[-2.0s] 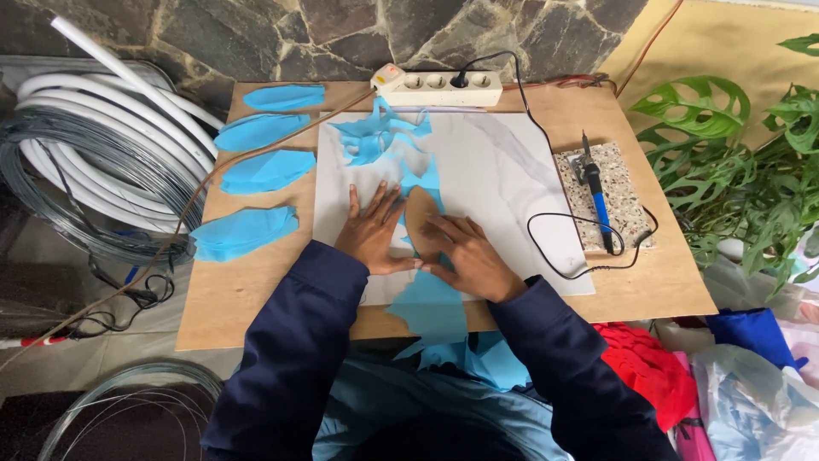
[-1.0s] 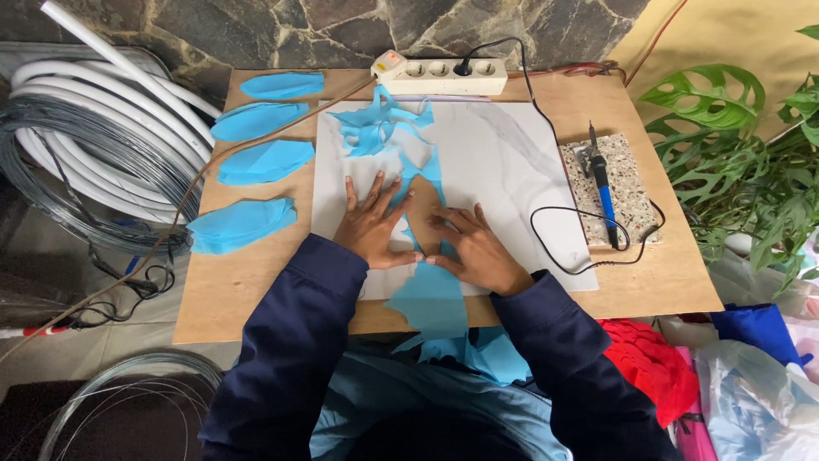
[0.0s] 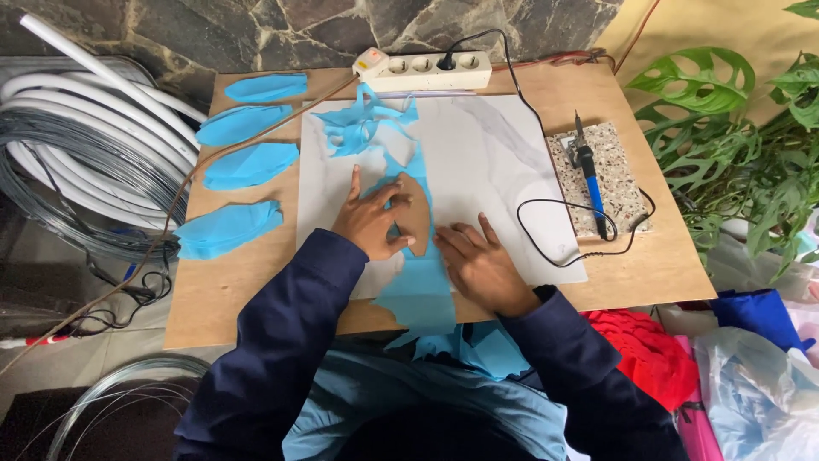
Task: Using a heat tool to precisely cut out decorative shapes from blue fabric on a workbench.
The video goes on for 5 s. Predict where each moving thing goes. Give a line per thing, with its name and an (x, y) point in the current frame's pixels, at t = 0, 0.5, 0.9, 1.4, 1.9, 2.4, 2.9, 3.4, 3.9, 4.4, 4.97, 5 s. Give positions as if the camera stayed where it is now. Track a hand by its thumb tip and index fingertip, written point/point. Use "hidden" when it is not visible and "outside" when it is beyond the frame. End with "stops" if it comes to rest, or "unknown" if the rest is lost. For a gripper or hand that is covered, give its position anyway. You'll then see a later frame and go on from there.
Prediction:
blue and black soldering iron: (590, 174) (590, 174) (590, 174) (590, 174) (590, 174) (590, 174) (593, 175) (577, 206) (471, 175) (468, 177) stops
right hand: (451, 261)/(436, 243) (447, 260)/(439, 246) (443, 260)/(433, 240) (445, 262)/(427, 238) (446, 261)/(427, 236) (549, 236)/(533, 224) (607, 177)/(592, 178) (567, 211)/(560, 193) (457, 178)/(458, 165) (455, 181)/(456, 168) (448, 182)/(447, 172) (448, 182)/(446, 172)

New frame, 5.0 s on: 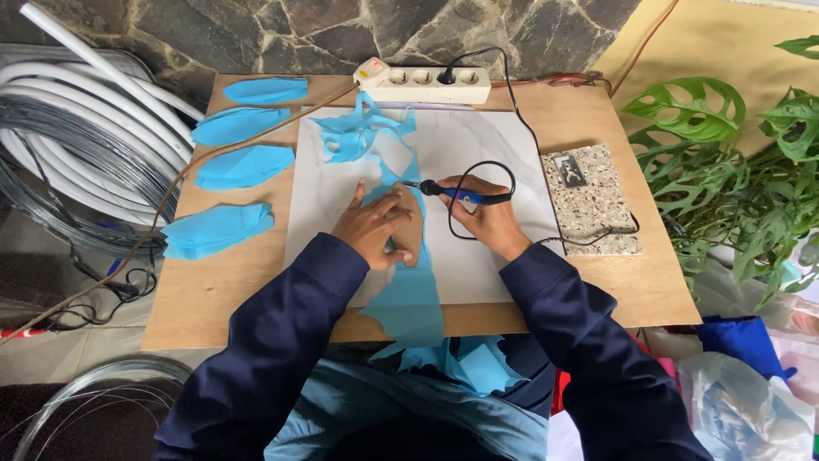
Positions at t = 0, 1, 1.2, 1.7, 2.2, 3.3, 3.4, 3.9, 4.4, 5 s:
blue and black soldering iron: (456, 192) (460, 212) (460, 213) (464, 221) (471, 212) (459, 205) (459, 208) (461, 230) (460, 242) (456, 253)
left hand: (410, 255)/(410, 219) (410, 256)/(410, 221) (410, 255)/(410, 221) (411, 254)/(411, 220) (411, 255)/(411, 219) (410, 255)/(411, 219) (410, 255)/(410, 220) (410, 255)/(410, 220) (424, 243)/(414, 218) (426, 248)/(414, 218)
right hand: (441, 195)/(439, 186) (448, 214)/(446, 203) (450, 214)/(448, 206) (457, 222)/(453, 217) (456, 217)/(456, 206) (449, 206)/(447, 199) (452, 212)/(448, 202) (451, 229)/(447, 223) (456, 240)/(446, 235) (451, 253)/(449, 256)

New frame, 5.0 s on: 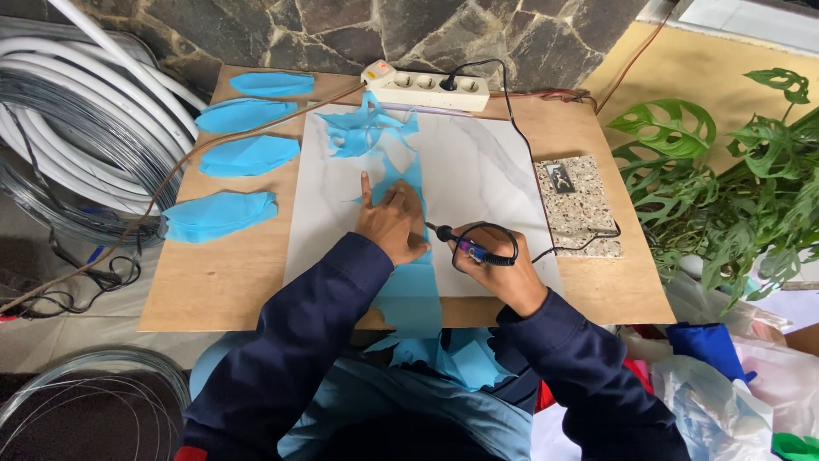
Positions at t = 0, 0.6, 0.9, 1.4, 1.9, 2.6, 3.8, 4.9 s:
blue and black soldering iron: (463, 243) (461, 256) (461, 265) (463, 276) (462, 286) (462, 293) (572, 194) (572, 194)
left hand: (426, 243)/(416, 214) (408, 245)/(411, 216) stops
right hand: (459, 243)/(457, 246) (457, 255)/(460, 264) (458, 264)/(462, 273) (462, 277)/(452, 269) (459, 288)/(451, 278) (461, 294)/(449, 284) (650, 211)/(646, 196) (431, 251)/(427, 231)

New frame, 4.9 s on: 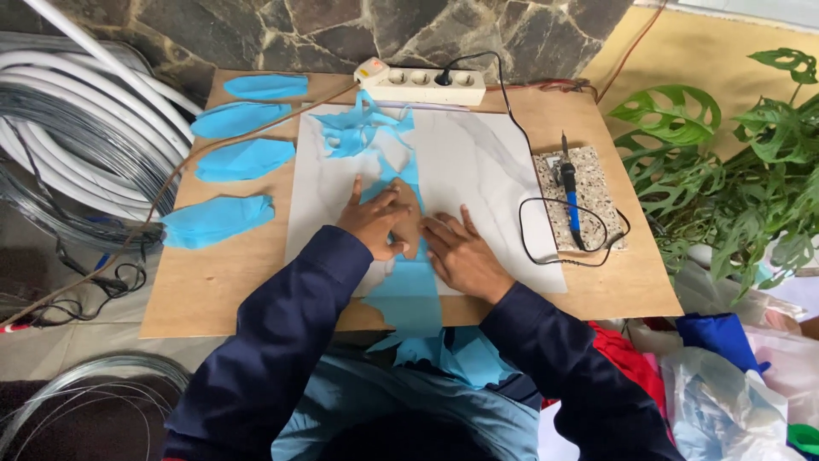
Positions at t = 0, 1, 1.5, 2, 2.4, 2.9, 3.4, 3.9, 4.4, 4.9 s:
right hand: (427, 251)/(423, 232) (431, 232)/(423, 213) (443, 244)/(425, 233) (447, 238)/(433, 233) (441, 243)/(427, 241) (440, 244)/(432, 245) (534, 231)/(531, 225) (458, 246)/(439, 231) (441, 244)/(427, 229) (449, 244)/(426, 236)

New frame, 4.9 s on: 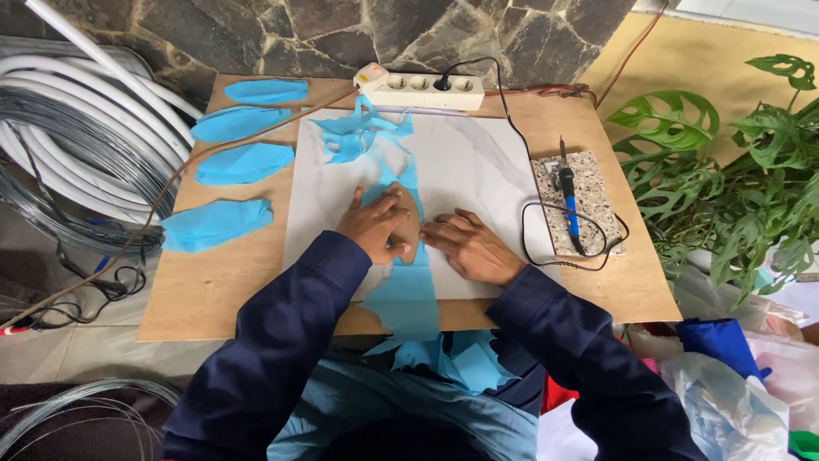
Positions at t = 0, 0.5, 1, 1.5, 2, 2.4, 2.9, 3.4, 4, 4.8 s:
blue and black soldering iron: (568, 193) (568, 193) (572, 194) (569, 197) (516, 251) (490, 248) (508, 229) (471, 245) (459, 245) (458, 258)
left hand: (409, 248)/(406, 215) (411, 248)/(406, 215) (413, 244)/(409, 215) (423, 247)/(410, 215) (426, 248)/(411, 215) (423, 250)/(409, 216) (421, 252)/(410, 215) (428, 251)/(408, 218) (425, 256)/(406, 212) (427, 258)/(404, 207)
right hand: (448, 248)/(425, 240) (451, 249)/(430, 242) (590, 198)/(578, 195) (575, 207)/(568, 202) (502, 251)/(503, 236) (487, 245)/(476, 247) (503, 238)/(492, 222) (453, 238)/(458, 229) (445, 239)/(447, 231) (444, 253)/(444, 247)

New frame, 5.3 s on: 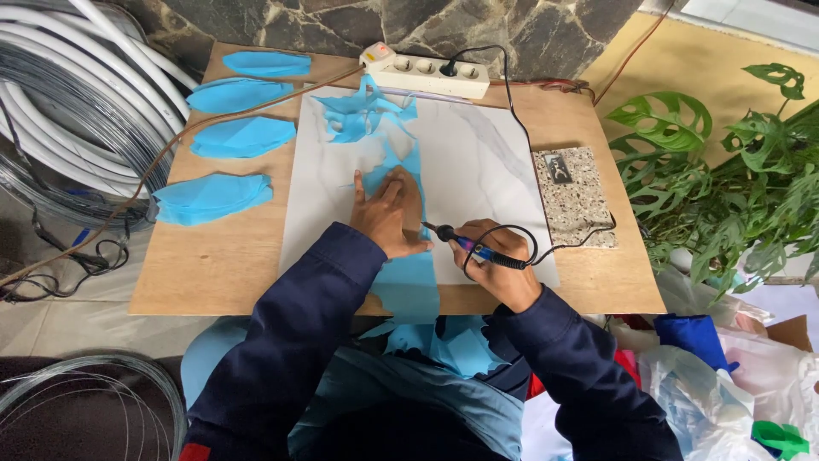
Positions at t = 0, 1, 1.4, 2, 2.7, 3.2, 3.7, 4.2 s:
blue and black soldering iron: (468, 245) (488, 204) (467, 174) (460, 177) (465, 187) (470, 202) (510, 223) (583, 195)
left hand: (429, 243)/(410, 189) (426, 232)/(410, 201) (412, 230)/(409, 202) stops
right hand: (452, 240)/(452, 235) (474, 202)/(477, 191) (453, 173)/(455, 166) (445, 176)/(446, 168) (451, 188)/(450, 179) (457, 200)/(451, 192) (494, 223)/(489, 210) (584, 197)/(573, 187)

